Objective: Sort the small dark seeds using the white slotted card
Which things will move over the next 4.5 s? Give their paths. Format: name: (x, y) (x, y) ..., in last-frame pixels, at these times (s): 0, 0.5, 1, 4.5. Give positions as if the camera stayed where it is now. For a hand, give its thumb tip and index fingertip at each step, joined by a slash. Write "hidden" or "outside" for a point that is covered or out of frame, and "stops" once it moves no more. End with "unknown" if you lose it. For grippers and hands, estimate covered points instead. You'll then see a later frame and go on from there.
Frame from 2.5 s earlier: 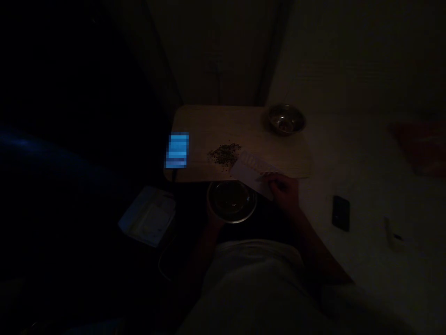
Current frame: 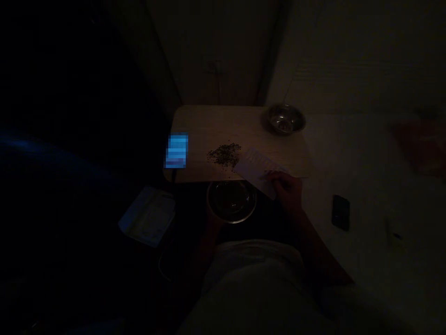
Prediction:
white slotted card: (258, 172) (259, 174) (258, 173) (268, 172)
right hand: (272, 179)/(267, 179) (275, 180)/(268, 180) (274, 180)/(268, 180) (283, 180)/(277, 178)

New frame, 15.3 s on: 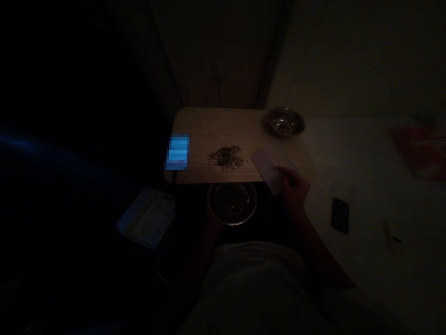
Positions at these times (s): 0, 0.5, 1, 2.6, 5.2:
white slotted card: (272, 168) (268, 168) (268, 173) (257, 176) (251, 180)
right hand: (283, 176)/(279, 168) (280, 175)/(275, 172) (282, 179)/(276, 177) (271, 180)/(266, 182) (266, 181)/(260, 184)

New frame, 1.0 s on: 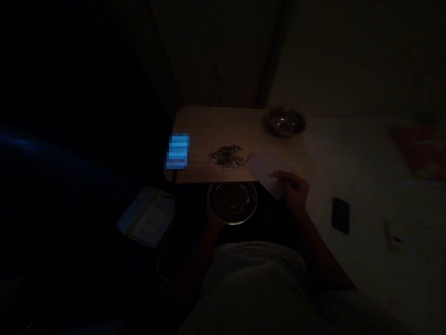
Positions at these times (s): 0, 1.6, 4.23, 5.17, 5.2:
white slotted card: (268, 173) (257, 176) (252, 179) (251, 174) (251, 174)
right hand: (282, 178)/(276, 177) (272, 180)/(267, 182) (266, 181)/(261, 183) stops

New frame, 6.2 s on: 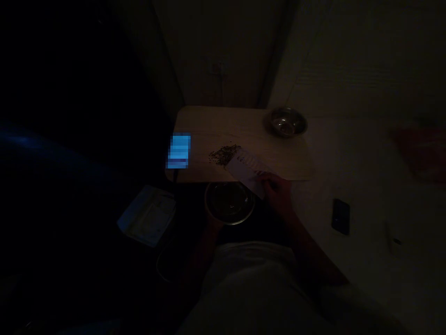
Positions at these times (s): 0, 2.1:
white slotted card: (248, 172) (263, 173)
right hand: (263, 180)/(256, 181) (279, 177)/(274, 178)

